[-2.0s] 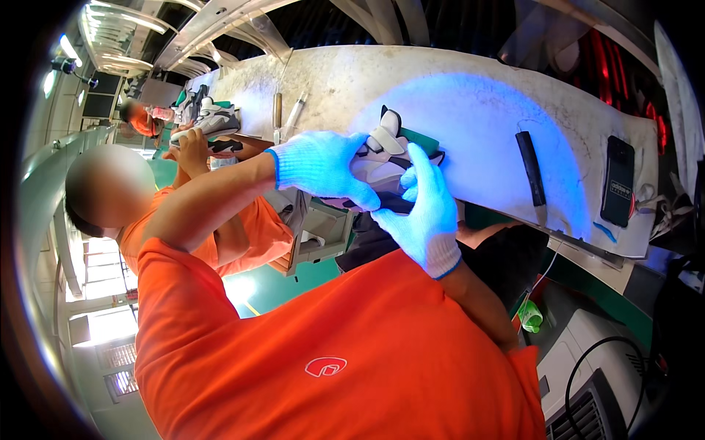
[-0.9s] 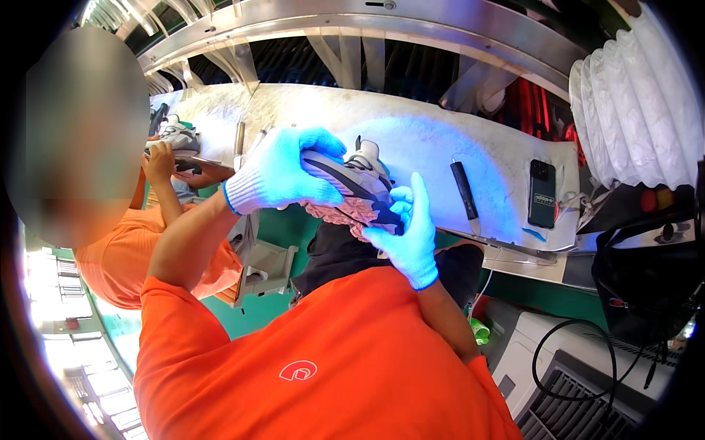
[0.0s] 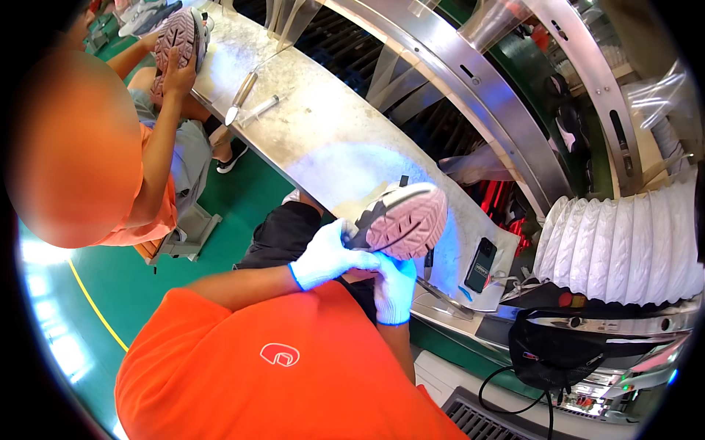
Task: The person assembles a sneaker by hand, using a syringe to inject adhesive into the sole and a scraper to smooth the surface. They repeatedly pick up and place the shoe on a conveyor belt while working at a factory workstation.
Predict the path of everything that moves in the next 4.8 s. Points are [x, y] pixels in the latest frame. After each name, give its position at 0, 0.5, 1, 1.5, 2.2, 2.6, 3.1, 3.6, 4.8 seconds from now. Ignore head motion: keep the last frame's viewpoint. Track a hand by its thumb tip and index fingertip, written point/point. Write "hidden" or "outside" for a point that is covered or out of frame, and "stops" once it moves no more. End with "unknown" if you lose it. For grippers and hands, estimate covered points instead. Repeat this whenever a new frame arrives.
grey, white and black sneaker with pink sole: [397, 220] [380, 239] [338, 220] [372, 232] [374, 241] [372, 245] [370, 236] [385, 241] [375, 223]
left hand: [376, 262]/[358, 242] [354, 278]/[343, 242] [326, 276]/[318, 257] [357, 295]/[363, 278] [377, 314]/[374, 279] [361, 295]/[392, 250] [362, 286]/[355, 263] [386, 290]/[397, 257] [347, 246]/[359, 227]
right hand: [373, 259]/[387, 235] [375, 263]/[408, 231] [312, 270]/[346, 224] [353, 294]/[379, 253] [366, 313]/[391, 285] [359, 308]/[389, 274] [350, 289]/[394, 258] [383, 294]/[400, 295] [383, 260]/[398, 236]

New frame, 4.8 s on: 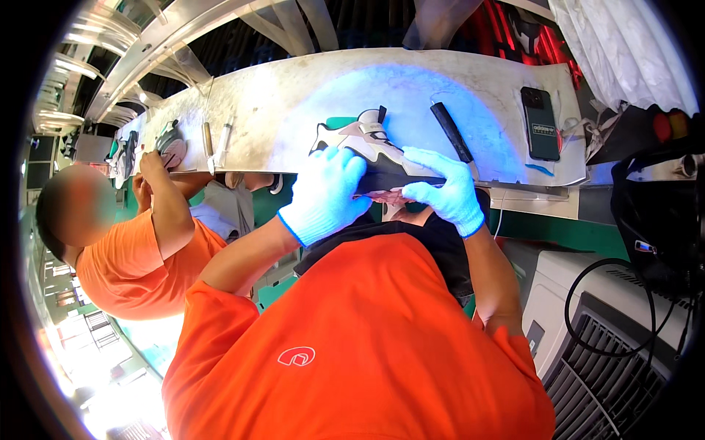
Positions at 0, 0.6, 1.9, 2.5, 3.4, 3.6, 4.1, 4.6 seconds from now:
grey, white and black sneaker with pink sole: [372, 157] [368, 152] [381, 149] [375, 166] [403, 114] [403, 108] [404, 107] [407, 152]
left hand: [362, 198]/[357, 173] [372, 200]/[377, 183] [374, 189]/[374, 158] [372, 168]/[384, 137] [356, 156]/[361, 92] [365, 144]/[366, 89] [369, 139]/[361, 91] [369, 183]/[375, 117]
right hand: [405, 191]/[410, 154] [394, 200]/[398, 158] [400, 188]/[404, 139] [409, 154]/[417, 134] [415, 92]/[390, 87] [446, 96]/[436, 69] [443, 131]/[438, 55] [414, 232]/[454, 94]

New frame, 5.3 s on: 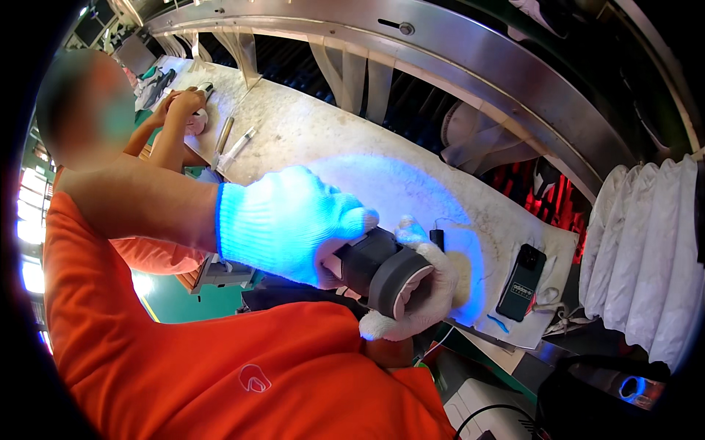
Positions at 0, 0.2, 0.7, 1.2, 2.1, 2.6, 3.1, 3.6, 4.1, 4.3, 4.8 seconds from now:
grey, white and black sneaker with pink sole: [380, 271] [384, 270] [424, 283] [416, 281] [400, 334] [372, 316] [323, 258] [304, 241] [302, 233] [304, 228] [294, 232]
black-handled scraper: [436, 240] [436, 240] [436, 240] [436, 240] [436, 240] [436, 240] [436, 240] [435, 243] [356, 224] [364, 231] [354, 236]
left hand: [328, 279]/[367, 219] [328, 275]/[367, 218] [376, 284]/[392, 243] [378, 278]/[393, 248] [373, 316]/[386, 294] [340, 352]/[350, 334] [294, 322]/[291, 190] [275, 288]/[283, 190] [277, 281]/[290, 189] [278, 274]/[291, 185] [285, 284]/[305, 196]
right hand: [349, 341]/[419, 246] [351, 334]/[423, 246] [446, 343]/[486, 233] [451, 321]/[487, 233] [405, 343]/[443, 298] [388, 363]/[438, 304] [336, 344]/[417, 292] [424, 237]/[436, 235] [407, 171]/[370, 188] [425, 193]/[379, 200] [432, 201]/[379, 216]

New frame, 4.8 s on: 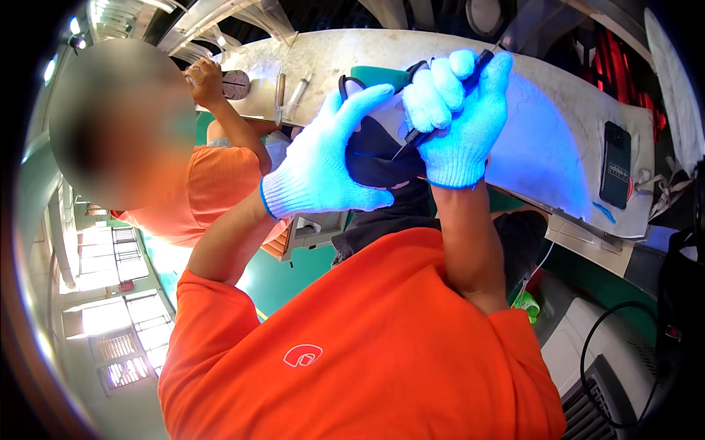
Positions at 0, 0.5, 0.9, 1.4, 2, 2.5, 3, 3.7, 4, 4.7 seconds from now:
grey, white and black sneaker with pink sole: [380, 130] [392, 133] [374, 133] [374, 131] [381, 128] [387, 123] [415, 127] [438, 121] [443, 122] [457, 125]
black-handled scraper: [446, 104] [476, 113] [440, 114] [429, 108] [436, 120] [431, 108] [529, 148] [516, 126] [513, 125] [510, 105]
left hand: [382, 194]/[382, 89] [386, 199]/[384, 109] [364, 165]/[357, 113] [364, 157]/[357, 106] [381, 165]/[354, 86] [388, 153]/[364, 83] [395, 131]/[397, 81] [386, 142]/[390, 100] [403, 166]/[417, 85] [443, 163]/[464, 80]
right hand: [509, 59]/[465, 70] [530, 78]/[490, 93] [486, 69]/[448, 83] [471, 56]/[437, 75] [491, 74]/[456, 87] [466, 62]/[445, 78] [543, 107]/[533, 115] [490, 97]/[499, 102] [482, 95]/[495, 105] [551, 60]/[526, 69]

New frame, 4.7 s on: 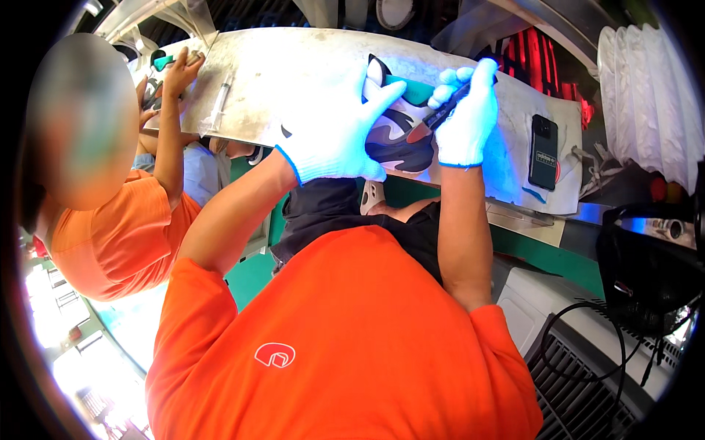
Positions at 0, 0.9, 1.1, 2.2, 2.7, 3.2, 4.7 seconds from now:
black-handled scraper: [447, 108] [444, 126] [445, 122] [446, 139] [432, 124] [469, 146] [419, 161]
left hand: [376, 164]/[400, 82] [380, 172]/[410, 91] [387, 169]/[409, 92] [384, 167]/[405, 100] [384, 168]/[399, 97] [377, 173]/[400, 103] [374, 174]/[370, 87]
right hand: [490, 63]/[462, 71] [503, 100]/[462, 102] [504, 94]/[463, 100] [480, 90]/[461, 107] [462, 74]/[444, 89] [520, 114]/[494, 117] [449, 108]/[433, 125]

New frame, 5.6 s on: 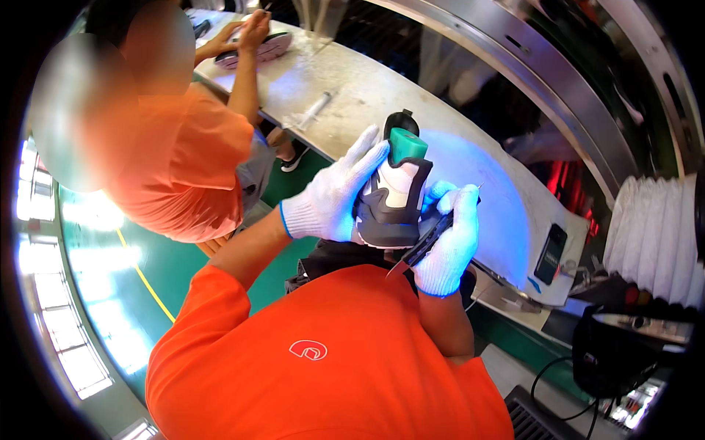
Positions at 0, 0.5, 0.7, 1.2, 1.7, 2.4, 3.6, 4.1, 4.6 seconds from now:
grey, white and black sneaker with pink sole: [392, 189] [445, 196] [436, 206] [439, 204] [440, 202] [418, 173] [380, 208] [403, 220] [462, 235]
black-handled scraper: [432, 236] [463, 235] [473, 245] [474, 213] [475, 216] [478, 232] [419, 255] [439, 249] [486, 266]
left hand: [379, 223]/[380, 137] [407, 210]/[466, 165] [403, 212]/[460, 191] [424, 248]/[455, 192] [424, 247]/[457, 196] [397, 215]/[411, 127] [382, 276]/[361, 168] [405, 271]/[404, 188] [454, 276]/[475, 211]
right hand: [473, 189]/[450, 209] [487, 193]/[472, 204] [486, 212]/[476, 224] [518, 198]/[495, 197] [514, 196]/[494, 196] [462, 231]/[456, 199] [375, 279]/[416, 194] [397, 270]/[429, 195] [463, 272]/[468, 233]

